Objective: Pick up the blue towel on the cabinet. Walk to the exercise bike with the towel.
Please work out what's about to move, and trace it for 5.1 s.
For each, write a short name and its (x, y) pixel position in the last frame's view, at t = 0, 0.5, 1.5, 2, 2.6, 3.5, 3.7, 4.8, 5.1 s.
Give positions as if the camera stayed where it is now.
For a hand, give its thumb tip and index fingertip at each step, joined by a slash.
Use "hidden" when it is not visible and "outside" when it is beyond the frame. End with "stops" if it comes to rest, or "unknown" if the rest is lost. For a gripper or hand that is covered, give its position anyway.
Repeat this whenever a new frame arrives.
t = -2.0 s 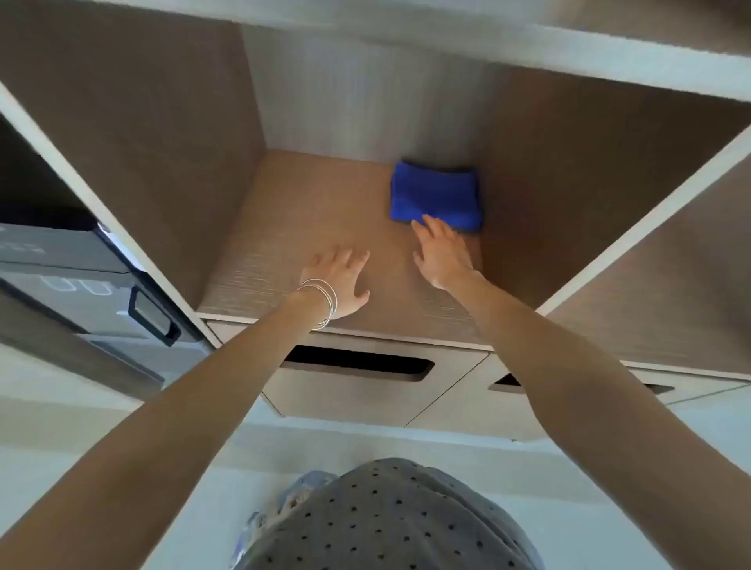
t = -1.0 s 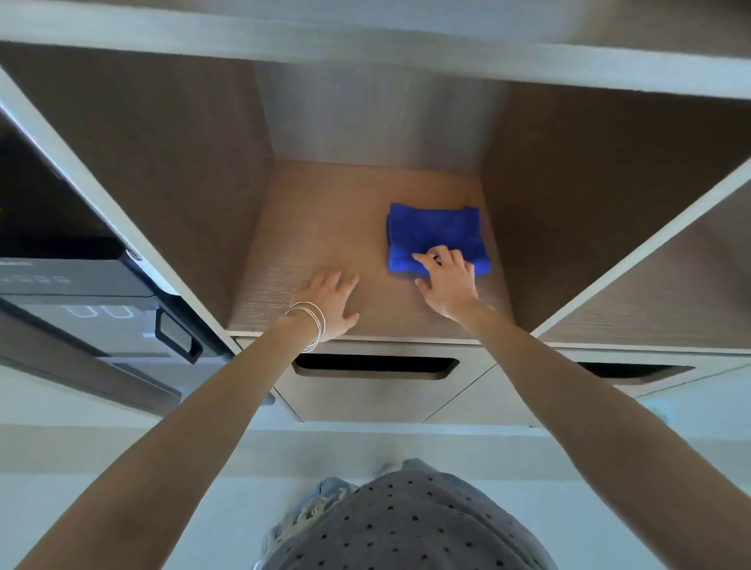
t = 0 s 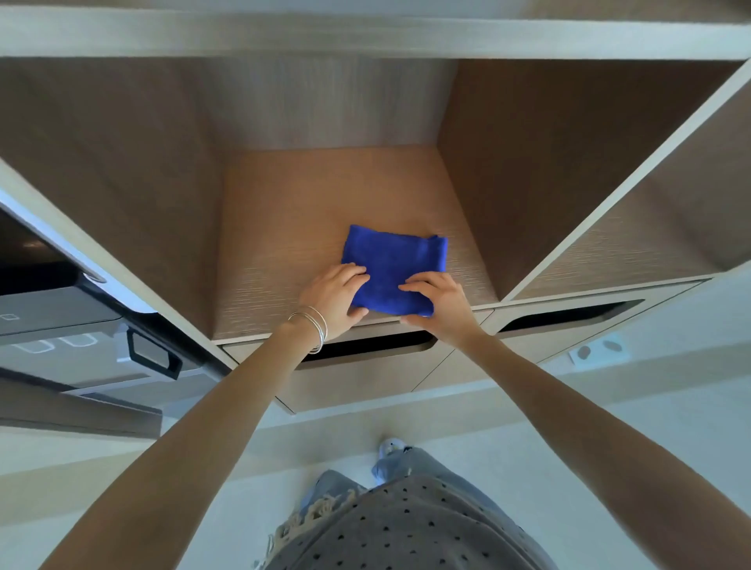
blue towel: (393, 269) (384, 299) outside outside hidden hidden hidden hidden hidden
left hand: (367, 305)/(366, 269) (338, 332)/(347, 314) outside outside unknown
right hand: (403, 320)/(403, 288) (390, 336)/(386, 315) outside outside unknown

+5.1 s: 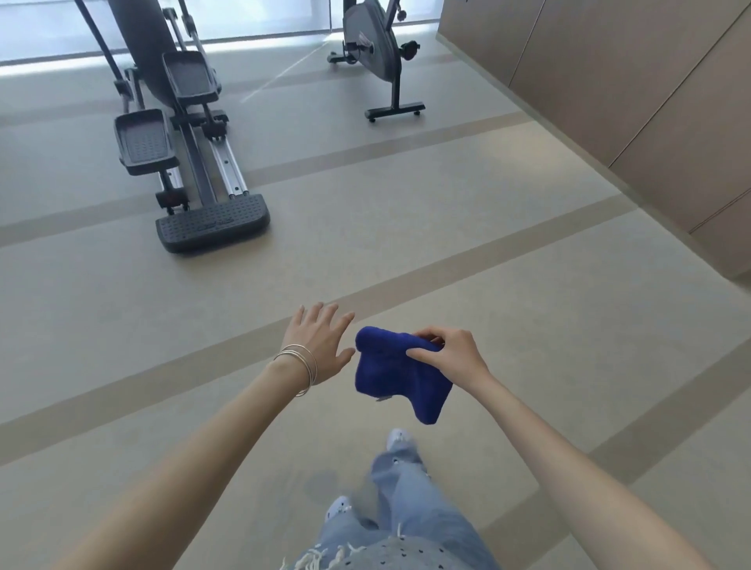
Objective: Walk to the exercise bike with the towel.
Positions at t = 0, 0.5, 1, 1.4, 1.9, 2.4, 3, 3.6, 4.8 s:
blue towel: (402, 369) (416, 237) (430, 185) (404, 119) (389, 75) (405, 30) (403, 11) outside outside
left hand: (352, 346)/(350, 307) (373, 236)/(368, 210) (392, 182)/(388, 161) (374, 123)/(373, 106) (362, 85)/(362, 70) (382, 40)/(380, 27) (382, 16)/(380, 4) outside outside
right hand: (407, 352)/(409, 344) (418, 231)/(417, 224) (431, 176)/(428, 171) (406, 114)/(404, 107) (394, 70)/(394, 62) (407, 28)/(407, 19) (405, 5)/(403, 0) outside outside

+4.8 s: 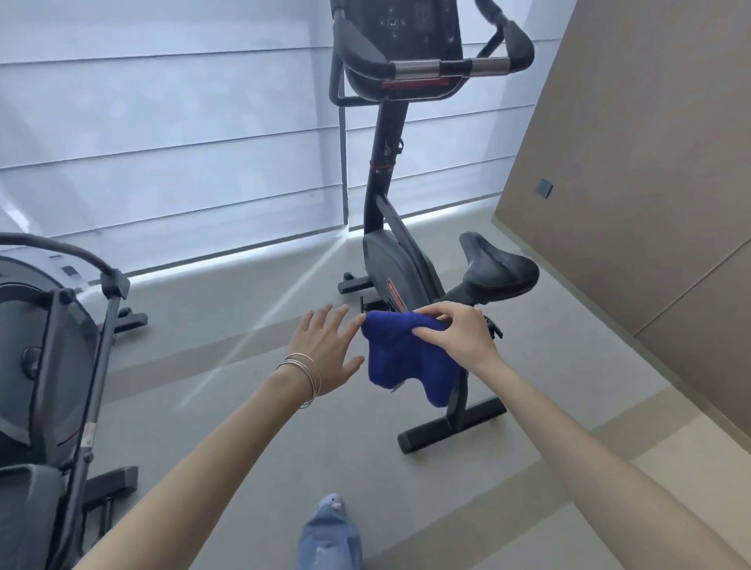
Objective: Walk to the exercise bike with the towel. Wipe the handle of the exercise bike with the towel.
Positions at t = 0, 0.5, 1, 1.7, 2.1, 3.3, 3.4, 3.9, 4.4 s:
blue towel: (411, 353) (375, 234) (388, 170) (416, 70) (399, 66) (418, 69) (409, 71) (426, 77) (429, 77)
left hand: (363, 352)/(362, 307) (335, 240)/(341, 207) (353, 170)/(360, 140) (383, 74)/(390, 43) (383, 72)/(381, 55) (383, 66)/(377, 63) stops
right hand: (414, 329)/(411, 316) (384, 216)/(381, 204) (397, 148)/(398, 140) (430, 47)/(430, 38) (398, 49)/(404, 41) (418, 56)/(423, 45) (408, 66)/(413, 49) (430, 70)/(434, 50) (433, 66)/(434, 49)

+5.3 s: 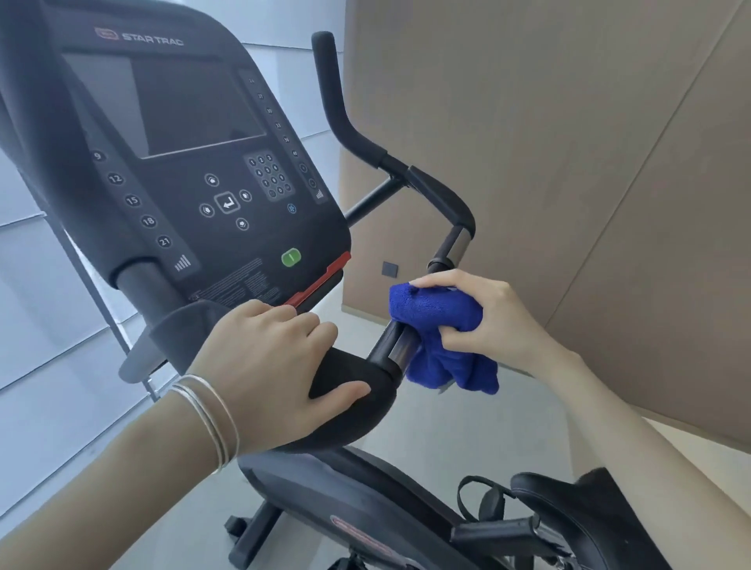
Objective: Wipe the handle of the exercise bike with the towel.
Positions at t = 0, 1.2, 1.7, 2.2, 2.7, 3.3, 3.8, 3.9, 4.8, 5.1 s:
blue towel: (440, 334) (419, 302) (403, 326) (423, 339) (429, 368) (446, 418) (399, 412) (412, 394) (435, 349) (506, 298)
left hand: (373, 377)/(319, 362) (257, 355)/(197, 336) (256, 356)/(201, 341) (291, 368)/(248, 364) (383, 405)/(326, 379) (392, 404)/(330, 378) (386, 404)/(331, 382) (383, 404)/(332, 381) (380, 406)/(329, 387) (416, 359)/(374, 332)
right hand: (447, 333)/(412, 289) (416, 296)/(381, 284) (412, 327)/(378, 301) (438, 338)/(405, 297) (436, 377)/(427, 325) (449, 417)/(440, 373) (398, 395)/(395, 368) (409, 369)/(410, 348) (439, 336)/(438, 319) (523, 284)/(529, 271)

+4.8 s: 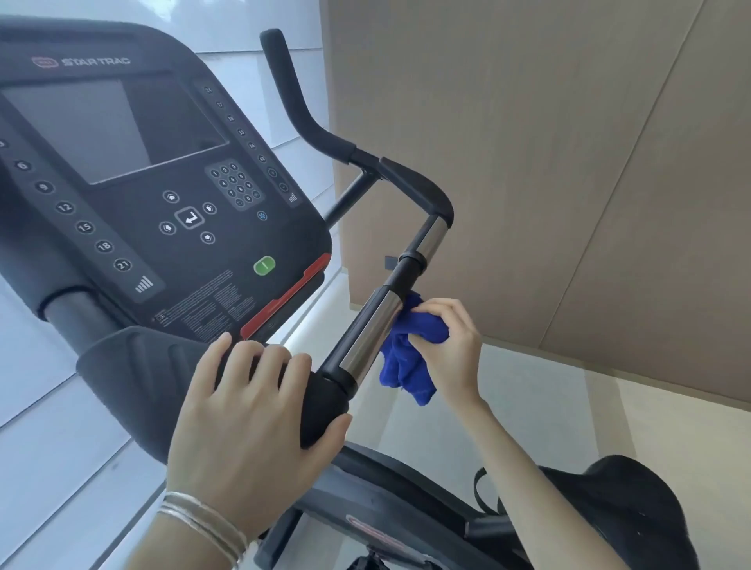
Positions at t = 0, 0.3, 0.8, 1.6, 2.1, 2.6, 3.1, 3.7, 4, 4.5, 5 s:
blue towel: (411, 347) (479, 286) (440, 255) (451, 250) (442, 231) (448, 260) (445, 296) (445, 270) (447, 282) (489, 259) (591, 419)
left hand: (338, 418)/(288, 401) (382, 362)/(339, 337) (408, 284)/(392, 248) (392, 316)/(379, 286) (392, 320)/(379, 286) (392, 318)/(378, 286) (390, 319)/(378, 284) (392, 317)/(378, 283) (397, 315)/(378, 283) (414, 296)/(392, 252) (477, 418)/(479, 379)
right hand: (414, 333)/(411, 315) (496, 268)/(501, 254) (442, 256)/(430, 231) (448, 255)/(439, 229) (436, 229)/(424, 211) (447, 270)/(438, 240) (453, 302)/(448, 282) (445, 267)/(448, 258) (445, 267)/(450, 257) (488, 244)/(498, 236) (597, 415)/(584, 383)

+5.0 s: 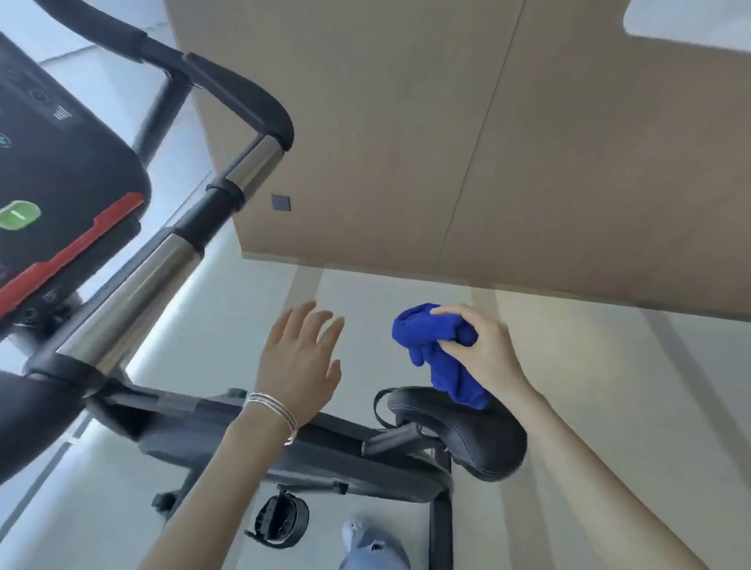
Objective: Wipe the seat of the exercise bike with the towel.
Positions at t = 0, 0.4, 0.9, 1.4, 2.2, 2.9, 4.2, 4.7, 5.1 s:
blue towel: (439, 349) (425, 401) (433, 420) (465, 434) (498, 452) (487, 388) (492, 394) (449, 413) (450, 425)
left hand: (330, 368)/(330, 327) (350, 425)/(353, 386) (367, 428)/(369, 391) (390, 417)/(392, 381) (425, 419)/(430, 384) (423, 417)/(431, 387) (422, 418)/(432, 386) (377, 429)/(375, 388) (380, 428)/(379, 387)
right hand: (446, 344)/(431, 316) (420, 409)/(413, 389) (428, 424)/(423, 412) (465, 446)/(458, 429) (483, 466)/(492, 461) (467, 363)/(477, 353) (466, 378)/(478, 367) (425, 412)/(432, 401) (438, 441)/(437, 428)

